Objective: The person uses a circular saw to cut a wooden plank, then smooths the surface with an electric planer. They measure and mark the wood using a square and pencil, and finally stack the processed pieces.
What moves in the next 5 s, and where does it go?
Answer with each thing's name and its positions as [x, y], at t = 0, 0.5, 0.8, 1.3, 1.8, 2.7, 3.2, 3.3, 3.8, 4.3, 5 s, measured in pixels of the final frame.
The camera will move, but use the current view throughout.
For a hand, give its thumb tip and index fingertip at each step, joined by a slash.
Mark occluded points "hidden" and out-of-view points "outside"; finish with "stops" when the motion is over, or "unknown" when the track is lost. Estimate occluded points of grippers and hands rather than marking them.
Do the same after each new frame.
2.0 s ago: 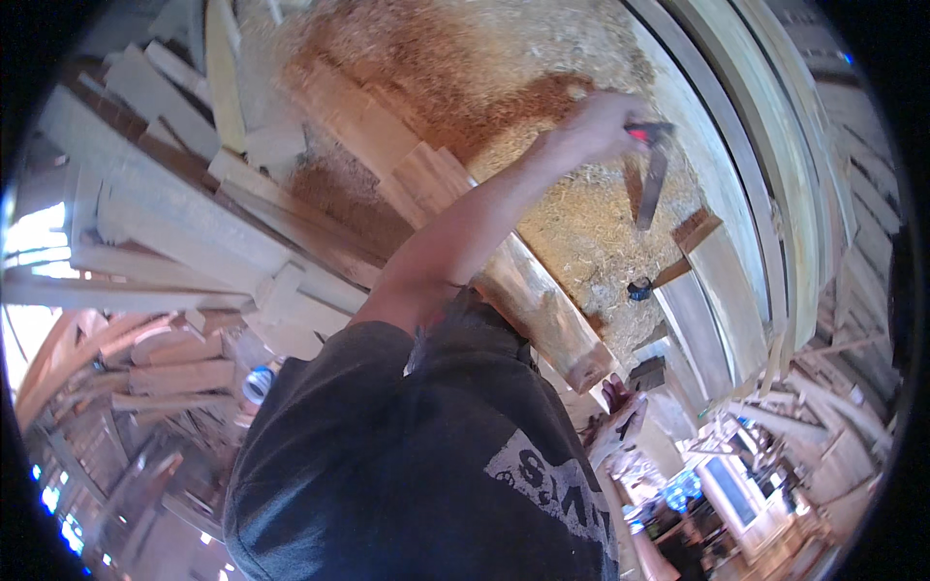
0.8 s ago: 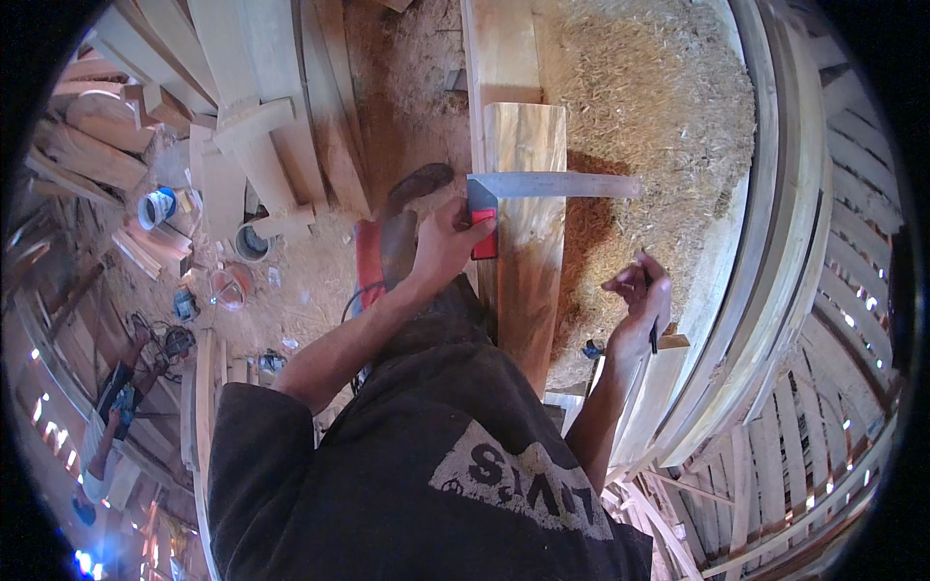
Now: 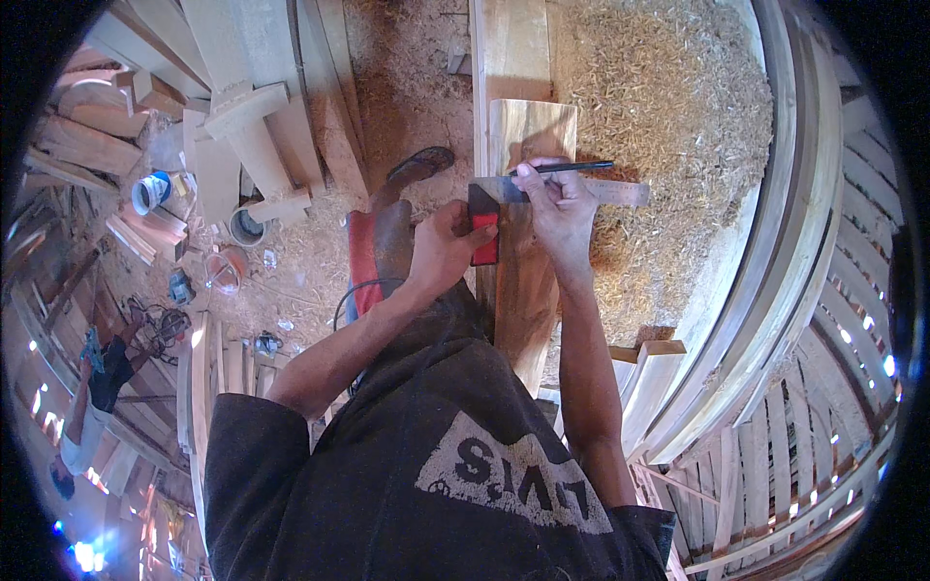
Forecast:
try square with red handle: [511, 192] [508, 191] [508, 191] [522, 189] [524, 189] [524, 184] [511, 183] [519, 182] [522, 183] [526, 161] [505, 157]
black pencil: [561, 168] [554, 168] [550, 168] [575, 167] [642, 179] [628, 184] [545, 158] [578, 165] [593, 163] [656, 170] [549, 126]
left hand: [491, 230]/[482, 220] [489, 229]/[479, 223] [489, 230]/[480, 221] [487, 228]/[479, 215] [486, 223]/[479, 214] [490, 222]/[483, 212] [491, 219]/[482, 211] [490, 220]/[481, 213] [487, 218]/[479, 212] [490, 198]/[483, 187] [491, 195]/[480, 188]
right hand: [524, 168]/[528, 162] [516, 170]/[522, 166] [515, 172]/[520, 166] [548, 171]/[556, 171] [610, 167]/[616, 168] [594, 171]/[596, 170] [513, 162]/[518, 160] [544, 164]/[548, 164] [561, 163]/[567, 162] [619, 155]/[621, 153] [512, 131]/[516, 130]

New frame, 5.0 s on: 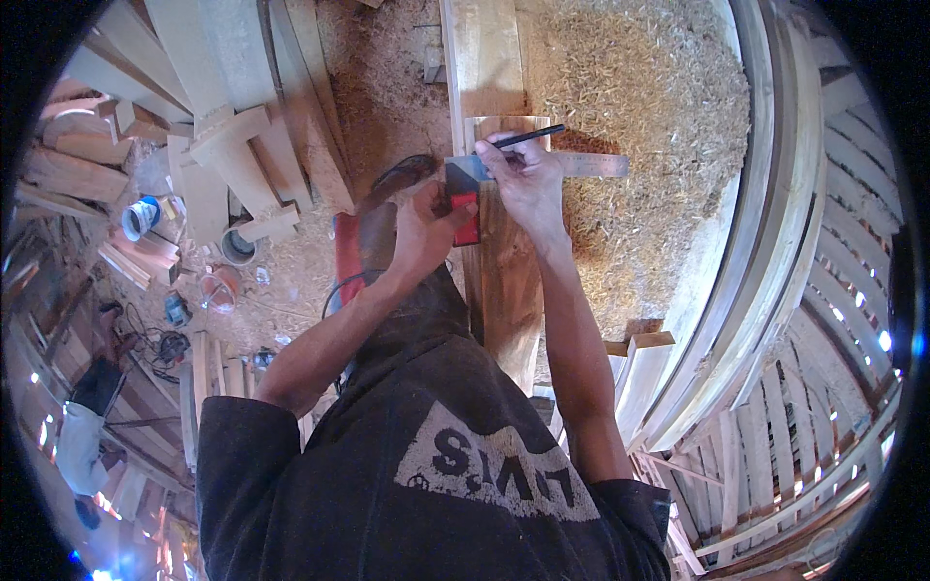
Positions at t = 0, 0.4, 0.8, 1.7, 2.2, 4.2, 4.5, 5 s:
try square with red handle: [482, 170] [487, 171] [502, 168] [555, 450] [428, 446] [497, 363] [500, 364] [507, 363]
black pencil: [522, 138] [531, 149] [620, 165] [501, 480] [374, 458] [435, 357] [417, 398] [472, 398]
left hand: [471, 209]/[460, 203] [469, 208]/[459, 201] [464, 209]/[456, 199] [488, 402]/[518, 400] [466, 348]/[514, 369] [447, 334]/[475, 371] [444, 338]/[478, 372] [439, 346]/[474, 373]
right hand: [486, 147]/[491, 145] [500, 149]/[507, 150] [600, 151]/[600, 151] [520, 465]/[527, 454] [394, 450]/[400, 442] [460, 359]/[458, 351] [441, 399]/[445, 392] [485, 394]/[482, 388]

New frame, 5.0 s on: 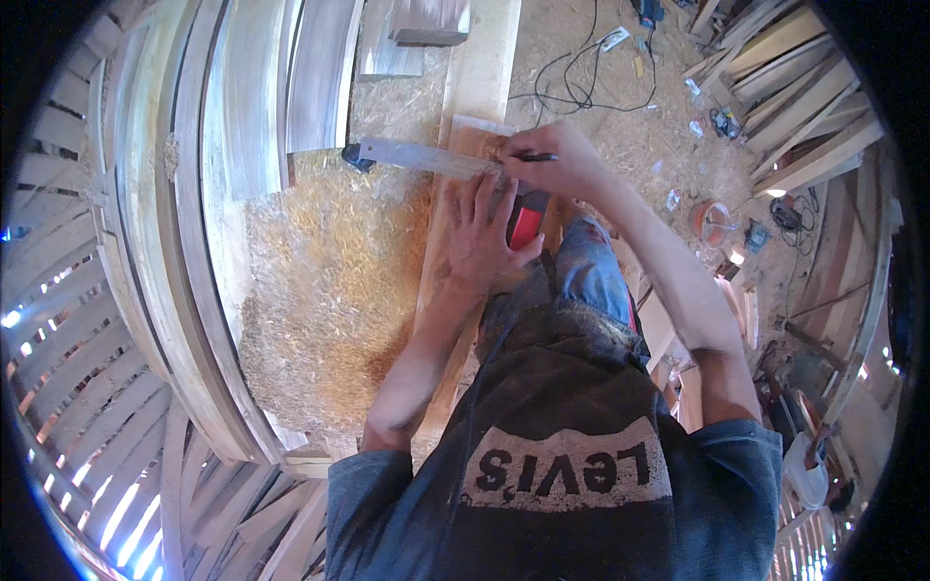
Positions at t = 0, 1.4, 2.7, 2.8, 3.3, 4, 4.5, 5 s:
try square with red handle: [465, 166] [467, 187] [468, 197] [469, 196] [470, 196] [466, 194] stops
black pencil: [529, 157] [540, 233] [531, 233] [532, 233] [534, 232] [531, 184] [514, 180] [536, 187]
left hand: [539, 238]/[513, 182] [520, 257]/[511, 200] unknown
right hand: [510, 165]/[510, 158] [516, 236]/[515, 223] [506, 240]/[502, 227] [507, 240]/[504, 226] [506, 241]/[506, 233] [525, 177]/[516, 168] [504, 184]/[503, 178] [526, 193]/[539, 191]

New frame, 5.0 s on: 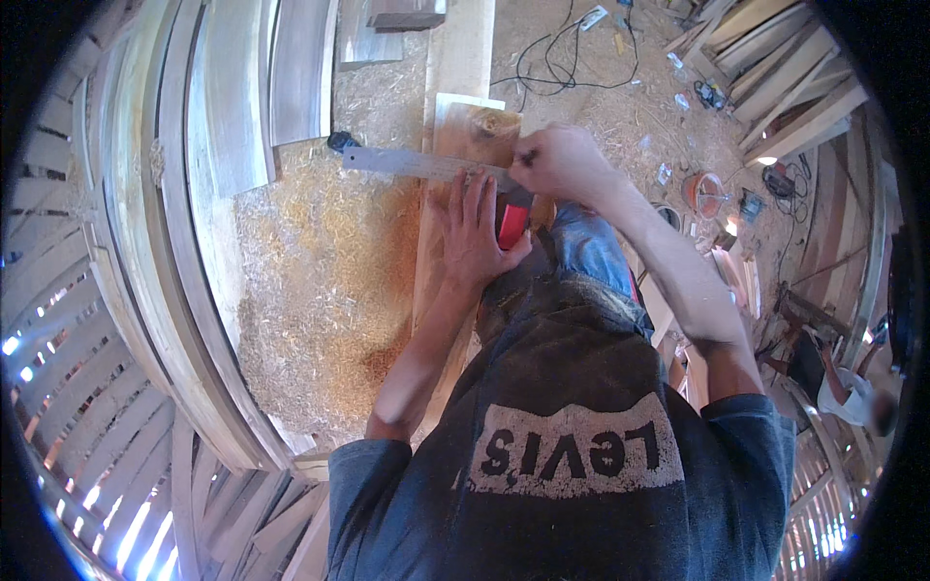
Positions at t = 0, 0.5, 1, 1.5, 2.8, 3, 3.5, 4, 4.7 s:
black pencil: [526, 157] [517, 149] [535, 213] [527, 214] [532, 212] [569, 178] [504, 162] [528, 170] [549, 198]
left hand: [526, 234]/[490, 180] [524, 234]/[491, 178] [513, 246]/[499, 193] [507, 243]/[498, 191] [508, 242]/[496, 190] [515, 242]/[500, 190] [521, 243]/[502, 192] [524, 243]/[507, 191] [519, 243]/[493, 192]
right hand: [517, 163]/[530, 161] [512, 158]/[521, 157] [505, 219]/[502, 209] [497, 220]/[494, 210] [514, 205]/[506, 205] [551, 170]/[539, 163] [488, 165]/[487, 161] [509, 174]/[516, 169] [531, 202]/[531, 202]

